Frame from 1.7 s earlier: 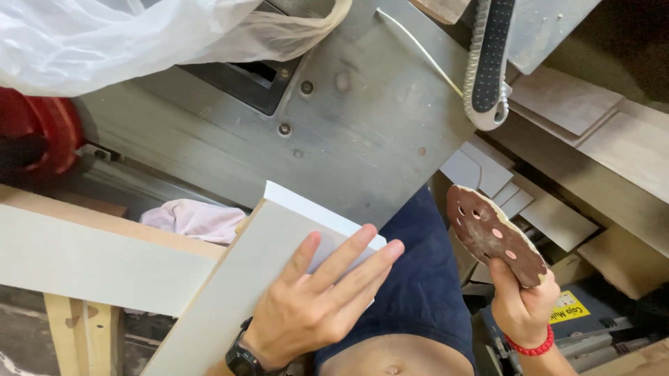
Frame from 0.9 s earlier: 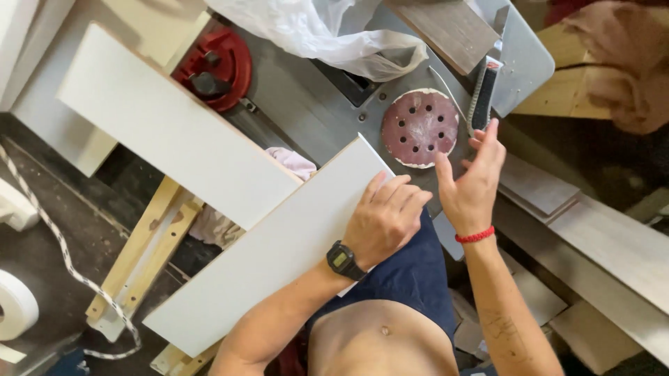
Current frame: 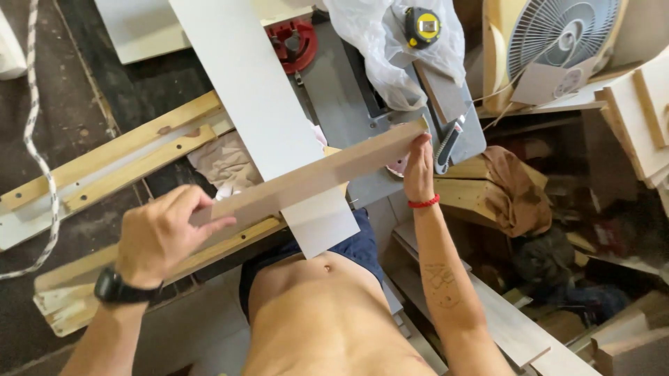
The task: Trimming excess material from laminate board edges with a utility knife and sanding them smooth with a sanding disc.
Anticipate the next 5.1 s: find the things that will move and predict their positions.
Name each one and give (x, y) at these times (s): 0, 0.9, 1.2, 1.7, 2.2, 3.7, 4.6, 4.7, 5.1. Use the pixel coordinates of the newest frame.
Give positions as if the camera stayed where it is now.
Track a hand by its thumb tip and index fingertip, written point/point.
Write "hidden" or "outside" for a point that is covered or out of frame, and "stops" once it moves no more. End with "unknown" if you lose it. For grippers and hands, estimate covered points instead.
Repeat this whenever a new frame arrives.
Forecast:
white laminate board: (251, 204) (242, 205) (250, 199) (279, 181) (317, 164) (333, 160) stops
silver and black utility knife: (450, 143) (450, 143) (450, 143) (450, 143) (448, 147) (420, 191) (429, 193) (426, 197) (423, 191)
left hand: (235, 224)/(205, 209) (233, 224)/(236, 239) (232, 243)/(233, 231) (267, 229)/(252, 193) (361, 150)/(344, 125) (357, 125)/(343, 128) (359, 129)/(344, 134) stops
right hand: (428, 139)/(398, 129) (391, 167)/(377, 151) (390, 167)/(381, 153) (435, 155)/(437, 146) (442, 134)/(460, 142) (403, 190)/(407, 181) (410, 195)/(417, 186) (406, 199)/(412, 189) (404, 191)/(407, 182)

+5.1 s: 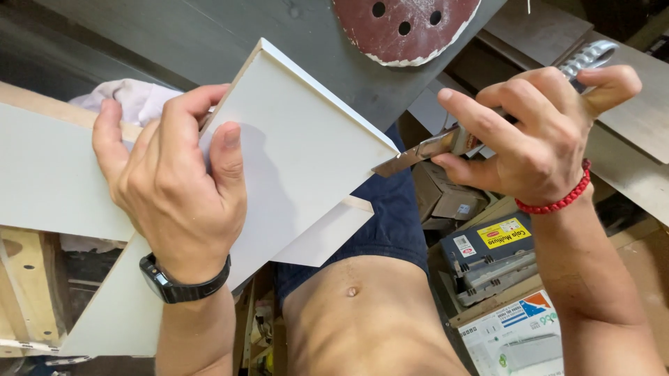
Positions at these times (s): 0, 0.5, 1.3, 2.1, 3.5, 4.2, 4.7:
white laminate board: (243, 204) (237, 203) (230, 207) (200, 216) (207, 215) (230, 205) (231, 202)
silver and black utility knife: (491, 117) (489, 105) (472, 79) (417, 31) (530, 91) (480, 109) (483, 101)
left hand: (233, 132)/(219, 101) (215, 130)/(209, 113) (198, 126)/(209, 100) (189, 123)/(203, 93) (196, 123)/(216, 98) (181, 115)/(201, 121) (199, 113)/(204, 125)
right hand: (440, 152)/(443, 95) (428, 142)/(432, 79) (405, 137)/(412, 57) (353, 75)/outside (537, 115)/(521, 79) (446, 119)/(426, 118) (443, 116)/(423, 116)

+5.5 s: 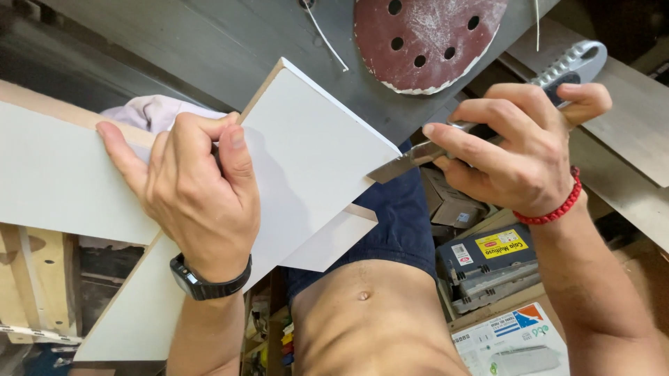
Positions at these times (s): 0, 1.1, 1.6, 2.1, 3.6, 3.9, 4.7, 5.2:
white laminate board: (253, 214) (257, 207) (243, 209) (229, 211) (231, 205) (233, 204) (258, 197) (336, 204)
silver and black utility knife: (486, 120) (475, 103) (470, 97) (449, 59) (417, 20) (408, 7) (512, 112) (453, 210)
left hand: (234, 127)/(228, 136) (237, 121)/(231, 134) (239, 124)/(235, 134) (237, 122)/(234, 136) (230, 116)/(237, 132) (231, 114)/(238, 131) (228, 120)/(240, 130) (310, 163)/(233, 96)
right hand: (449, 133)/(429, 129) (434, 114)/(418, 112) (432, 107)/(414, 110) (415, 69)/(386, 73) (363, 46)/(354, 27) (354, 22)/(346, 16) (514, 130)/(509, 96) (461, 227)/(436, 198)

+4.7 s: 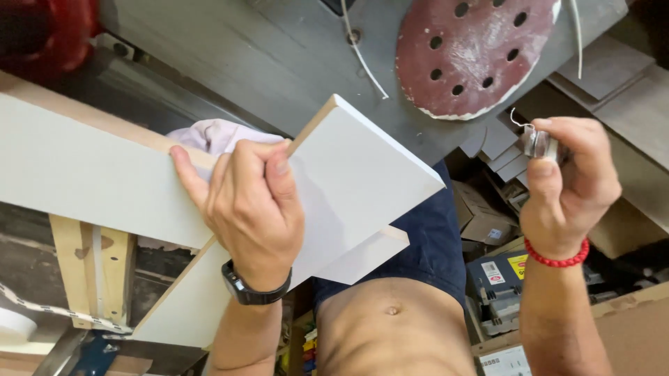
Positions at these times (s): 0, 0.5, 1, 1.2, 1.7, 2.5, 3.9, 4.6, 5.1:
white laminate board: (298, 219) (368, 229) (411, 256) (400, 247) (366, 239) (330, 240) (295, 239) (277, 241) (270, 245)
silver and black utility knife: (544, 144) (469, 233) (387, 238) (377, 235) (364, 236) (365, 232) (367, 245) (368, 239) (365, 236)
left hand: (277, 154)/(284, 158) (347, 195)/(282, 135) (453, 243)/(432, 137) (456, 228)/(407, 168) (453, 223)/(402, 165) (436, 196)/(393, 170) (458, 213)/(401, 171) (454, 203)/(396, 170) (449, 194)/(396, 173)
right hand: (545, 163)/(540, 128) (489, 253)/(464, 222) (418, 257)/(403, 244) (401, 250)/(389, 236) (384, 247)/(374, 233) (384, 237)/(373, 223) (393, 245)/(374, 236) (394, 237)/(380, 230) (385, 233)/(379, 228)

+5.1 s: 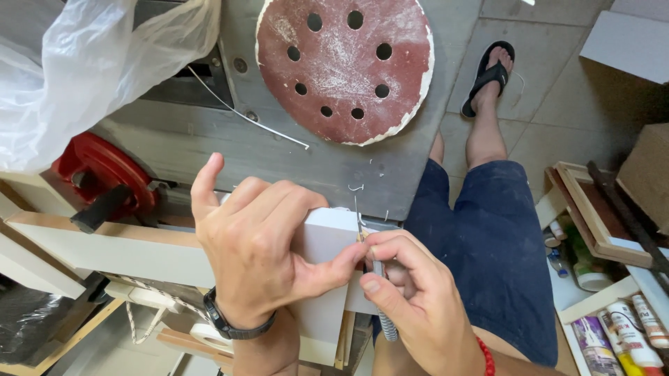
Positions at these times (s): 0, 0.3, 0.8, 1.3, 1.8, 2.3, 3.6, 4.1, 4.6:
round red sanding disc: (344, 66) (344, 66) (344, 66) (344, 66) (344, 66) (344, 66) (358, 67) (410, 161) (363, 240)
white laminate board: (316, 286) (318, 287) (322, 288) (327, 274) (327, 274) (327, 274) (310, 274) (312, 271) (314, 257)
silver and black utility knife: (376, 274) (378, 280) (409, 263) (421, 327) (512, 202) outside outside stops
left hand: (366, 238)/(318, 223) (367, 228)/(314, 224) (362, 240)/(316, 225) (369, 346)/(332, 219) (156, 313)/(163, 306) (301, 375)/(272, 373) (347, 330)/(255, 300) (372, 318)/(257, 272) (365, 297)/(279, 258)
right hand: (366, 276)/(370, 268) (368, 269)/(368, 264) (411, 269)/(395, 250) (419, 340)/(399, 305) (523, 153)/(475, 148) outside (382, 55)/outside (414, 150)/(387, 96) (391, 275)/(359, 229)

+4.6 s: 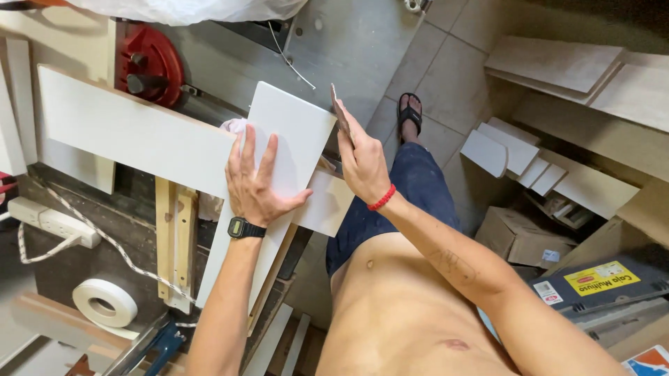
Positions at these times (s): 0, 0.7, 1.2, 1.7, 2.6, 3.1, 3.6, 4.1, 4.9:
round red sanding disc: (339, 110) (343, 127) (350, 128) (258, 103) (216, 100) (222, 100) (223, 97) (217, 94) (236, 72)
white laminate board: (267, 193) (268, 191) (256, 193) (227, 207) (230, 210) (227, 210) (226, 207) (225, 205) (224, 195)
left hand: (312, 191)/(274, 136) (311, 190)/(272, 137) (286, 177)/(230, 135) (217, 168)/(154, 136) (220, 160)/(160, 135) (206, 168)/(154, 135) (207, 167)/(154, 135) (209, 168)/(155, 138) (210, 161)/(156, 134)
right hand: (345, 135)/(338, 105) (352, 130)/(343, 139) (365, 125)/(347, 97) (275, 109)/(259, 89) (236, 109)/(220, 95) (239, 110)/(230, 94) (246, 108)/(227, 84) (240, 107)/(221, 83) (262, 89)/(244, 64)

